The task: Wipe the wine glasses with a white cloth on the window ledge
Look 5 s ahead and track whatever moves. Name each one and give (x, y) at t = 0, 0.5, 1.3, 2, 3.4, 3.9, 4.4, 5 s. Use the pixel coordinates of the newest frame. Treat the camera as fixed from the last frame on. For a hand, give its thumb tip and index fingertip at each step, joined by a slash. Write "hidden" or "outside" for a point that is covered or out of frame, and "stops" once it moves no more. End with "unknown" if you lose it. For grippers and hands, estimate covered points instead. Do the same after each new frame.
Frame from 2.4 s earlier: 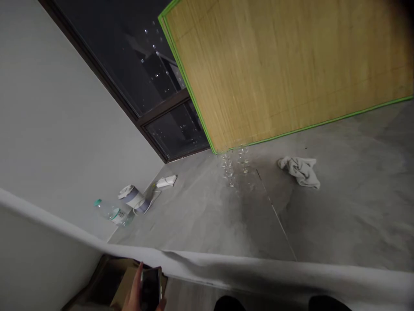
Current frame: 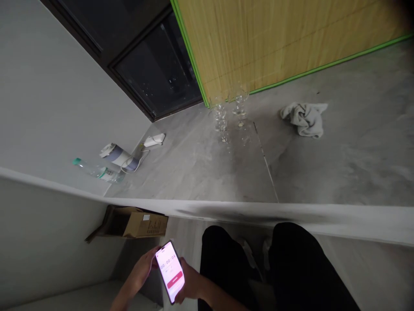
left hand: (158, 246)/(164, 249) (160, 246)/(165, 250) (161, 248)/(165, 250) (159, 247)/(163, 249) (158, 246)/(163, 249) (162, 245)/(165, 249) (178, 257)/(158, 240) (175, 256)/(152, 242)
right hand: outside/(173, 266) outside/(174, 268) (175, 310)/(173, 267) outside/(173, 267) (176, 310)/(174, 267) (177, 308)/(173, 268) (175, 305)/(172, 271) (174, 301)/(170, 269)

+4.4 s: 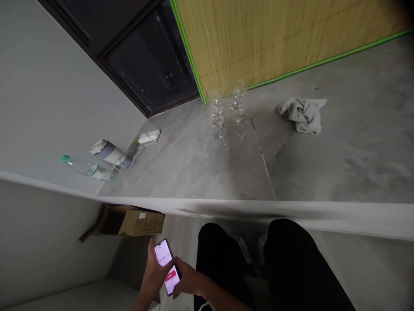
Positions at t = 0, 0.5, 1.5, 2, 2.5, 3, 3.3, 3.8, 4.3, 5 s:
white cloth: (303, 114) (303, 114) (303, 114) (280, 108) (276, 110) (269, 113) (269, 115) (261, 128) (281, 97) (257, 100)
black smartphone: (166, 265) (166, 265) (124, 194) (131, 181) (138, 167) (125, 150) stops
clear wine glass: (219, 123) (219, 123) (219, 123) (219, 123) (219, 123) (213, 118) (220, 118) (250, 106) stops
left hand: (173, 255)/(153, 239) (171, 255)/(147, 241) (135, 189)/(113, 168) unknown
right hand: (170, 304)/(168, 269) (169, 300)/(165, 268) (188, 279)/(178, 255) (287, 109)/(284, 96) (277, 107)/(287, 89) (283, 108)/(284, 83) (281, 108)/(282, 85) (263, 102)/(273, 90) (308, 63)/(326, 50) (267, 97)/(275, 66)

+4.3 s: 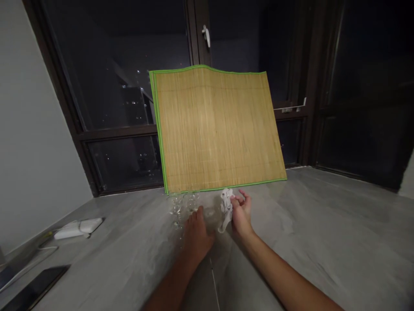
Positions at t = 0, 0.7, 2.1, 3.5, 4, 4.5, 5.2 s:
white cloth: (226, 207) (210, 207) (204, 214) (206, 221) (209, 225) (211, 216) (211, 215)
clear wine glass: (204, 216) (204, 215) (200, 217) (202, 223) (205, 226) (206, 220) (207, 218)
left hand: (212, 230)/(204, 207) (208, 222)/(198, 211) (206, 224)/(197, 216) (208, 230)/(202, 216) (211, 232)/(206, 221) (213, 229)/(206, 215) (211, 228)/(203, 213)
right hand: (232, 198)/(239, 192) (214, 212)/(216, 193) (212, 221)/(209, 198) (217, 222)/(207, 199) (213, 234)/(207, 202) (217, 213)/(213, 199) (218, 208)/(215, 194)

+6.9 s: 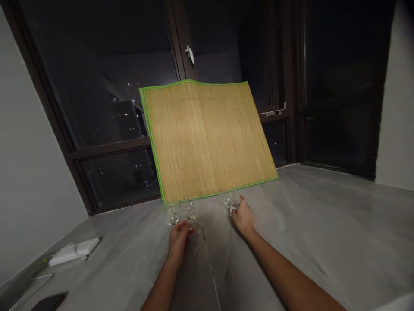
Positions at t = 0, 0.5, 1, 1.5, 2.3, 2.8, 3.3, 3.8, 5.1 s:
white cloth: (232, 211) (220, 208) (214, 218) (217, 212) (208, 219) stops
clear wine glass: (191, 219) (192, 220) (199, 222) (205, 224) (198, 220) (199, 221) stops
left hand: (192, 223)/(189, 222) (193, 219)/(191, 219) (199, 227)/(193, 215) (204, 232)/(202, 217) (198, 225)/(191, 213) (201, 227)/(193, 214) stops
right hand: (235, 209)/(241, 197) (222, 209)/(222, 197) (212, 219)/(212, 205) (218, 212)/(221, 198) (209, 231)/(213, 199) (209, 229)/(212, 201) (208, 227)/(213, 201) (208, 224)/(211, 201) (213, 225)/(209, 205)

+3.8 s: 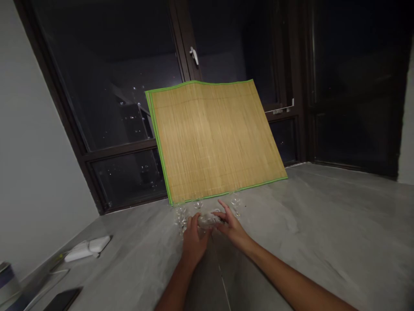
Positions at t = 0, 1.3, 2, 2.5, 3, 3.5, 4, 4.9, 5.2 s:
white cloth: (212, 219) (214, 221) (217, 220) (227, 210) (216, 247) (213, 235) (215, 226) (214, 228) (214, 232)
clear wine glass: (206, 221) (208, 221) (208, 222) (208, 220) (205, 219) (213, 212) (221, 209) stops
clear wine glass: (181, 221) (181, 221) (181, 221) (181, 221) (181, 221) (177, 217) (182, 215) (193, 215) (195, 217)
left hand: (209, 227)/(201, 214) (208, 228)/(202, 215) (212, 229)/(204, 212) (208, 229)/(200, 216) (207, 222)/(202, 215) (178, 219)/(168, 215) (182, 220)/(174, 218) (193, 223)/(186, 212) (194, 224)/(188, 213)
right hand: (215, 224)/(218, 201) (221, 224)/(216, 204) (217, 228)/(215, 202) (228, 212)/(230, 195) (214, 235)/(212, 210) (216, 225)/(218, 209) (221, 219)/(223, 207) (220, 222)/(218, 214) (221, 225)/(218, 218)

